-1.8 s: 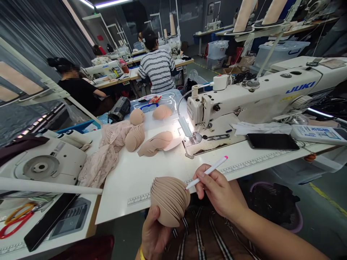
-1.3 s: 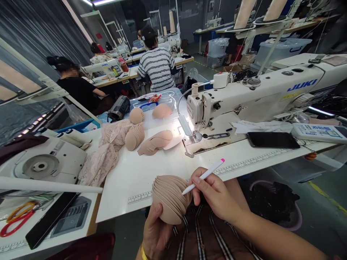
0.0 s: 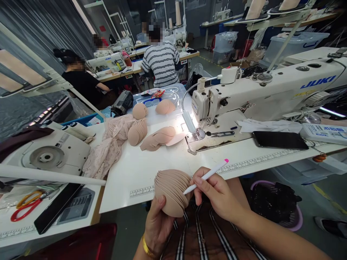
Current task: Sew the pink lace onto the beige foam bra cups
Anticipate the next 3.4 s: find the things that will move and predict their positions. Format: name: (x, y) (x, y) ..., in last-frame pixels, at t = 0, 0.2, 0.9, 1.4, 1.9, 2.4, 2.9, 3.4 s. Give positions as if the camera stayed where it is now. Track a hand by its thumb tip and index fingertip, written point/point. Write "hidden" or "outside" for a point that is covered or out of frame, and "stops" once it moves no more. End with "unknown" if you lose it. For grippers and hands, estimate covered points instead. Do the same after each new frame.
white marking pen with pink end: (206, 176) (209, 175) (208, 179) (203, 181) (204, 185) (212, 170) (217, 157) (219, 161)
thick stack of beige foam cups: (172, 192) (173, 191) (174, 191) (174, 191) (174, 191) (164, 175) (159, 119) (166, 132)
left hand: (162, 194)/(164, 175) (164, 194)/(165, 175) (165, 192)/(171, 176) (165, 192)/(171, 176) (165, 190)/(169, 178) (158, 175)/(158, 158) (164, 110)/(161, 110) (161, 124)/(156, 118)
right hand: (197, 176)/(194, 186) (197, 176)/(194, 186) (196, 181)/(192, 192) (190, 184)/(188, 195) (192, 187)/(189, 198) (204, 168)/(198, 176) (209, 154)/(203, 161) (213, 154)/(204, 150)

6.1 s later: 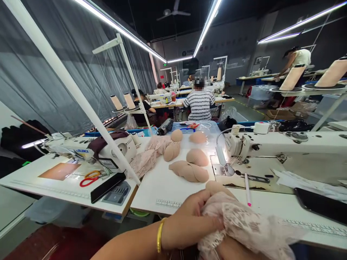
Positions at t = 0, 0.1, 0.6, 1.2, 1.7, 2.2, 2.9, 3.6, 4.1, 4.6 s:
pink lace bundle: (241, 225) (203, 197) (148, 150) (149, 154) stops
thin stack of beige foam cups: (218, 189) (217, 188) (216, 185) (217, 186) (218, 188) (218, 188) (221, 189) (217, 192) (220, 189) (195, 215)
thin stack of beige foam cups: (190, 172) (190, 172) (190, 172) (194, 174) (194, 169) (173, 181) (172, 182) (171, 184) (170, 181) (172, 181)
left hand: (233, 226)/(230, 203) (193, 184)/(192, 174) (165, 143)/(163, 134) (192, 166)/(198, 168) (183, 161)/(188, 158) (176, 184)/(178, 175) (160, 181)/(163, 177) (168, 166)/(171, 168) (158, 181)/(161, 173) (193, 218)/(195, 210)
right hand: (199, 217)/(194, 208) (186, 239)/(183, 210) (221, 190)/(215, 183) (204, 180)/(201, 167) (207, 179)/(203, 168) (212, 171)/(208, 171) (240, 192)/(229, 184) (195, 169)/(189, 169) (240, 192)/(229, 182) (210, 223)/(205, 203)

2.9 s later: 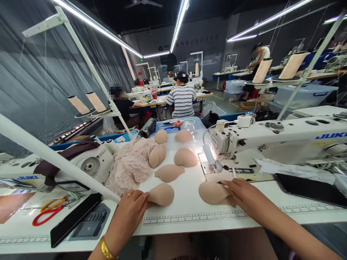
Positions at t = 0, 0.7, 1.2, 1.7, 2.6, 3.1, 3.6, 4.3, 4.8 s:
white marking pen with pink end: (234, 174) (234, 174) (234, 174) (234, 174) (235, 226) (245, 209) (246, 212) (245, 213) (240, 216)
thin stack of beige foam cups: (214, 192) (209, 196) (212, 191) (190, 227) outside (208, 249) (207, 249) stops
left hand: (145, 199)/(149, 193) (154, 176)/(158, 177) (143, 199)/(145, 187) (188, 233)/(189, 220) (201, 231)/(203, 215) (202, 244)/(198, 215) (203, 242)/(199, 217) (203, 240)/(201, 220) (204, 239)/(201, 220)
right hand: (232, 192)/(221, 184) (184, 174)/(178, 175) (233, 192)/(220, 183) (208, 239)/(199, 216) (230, 222)/(225, 217) (246, 203)/(239, 211) (244, 203)/(239, 214) (243, 206)/(237, 217) (239, 209)/(234, 221)

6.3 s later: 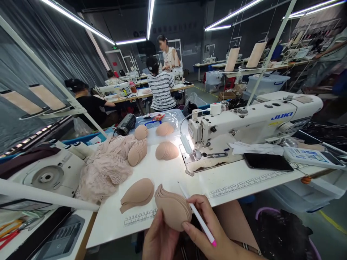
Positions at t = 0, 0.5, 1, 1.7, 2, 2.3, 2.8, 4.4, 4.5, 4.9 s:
white marking pen with pink end: (198, 216) (210, 185) (208, 186) (207, 191) (207, 191) (206, 192) (208, 180) hidden hidden hidden
thin stack of beige foam cups: (173, 209) (177, 215) (178, 216) (179, 216) (179, 216) (179, 215) (140, 161) hidden hidden hidden
left hand: (157, 209)/(163, 193) (171, 224)/(165, 193) (175, 228)/(170, 196) (177, 228)/(173, 199) (178, 228)/(173, 197) (178, 227)/(174, 197) (143, 163)/(139, 154) unknown
right hand: (188, 220)/(188, 202) (208, 181)/(205, 189) (205, 180)/(204, 190) (203, 188)/(203, 199) (203, 189)/(202, 200) (201, 191)/(200, 202) (204, 179)/(203, 185) unknown

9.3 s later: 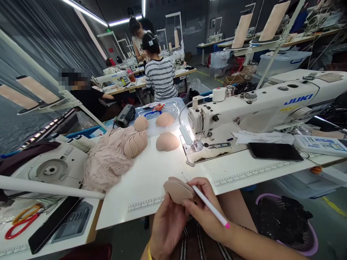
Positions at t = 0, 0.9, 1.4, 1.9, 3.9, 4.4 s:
white marking pen with pink end: (208, 204) (214, 176) (211, 177) (210, 180) (210, 162) (274, 149)
left hand: (167, 190)/(176, 183) (171, 195)/(167, 177) (171, 195)/(168, 176) (172, 195)/(170, 177) (164, 152)/(164, 147) (230, 133)/(232, 132)
right hand: (187, 200)/(191, 185) (206, 174)/(202, 183) (203, 177)/(199, 186) (201, 179)/(197, 188) (200, 162)/(198, 165) (261, 142)/(252, 148)

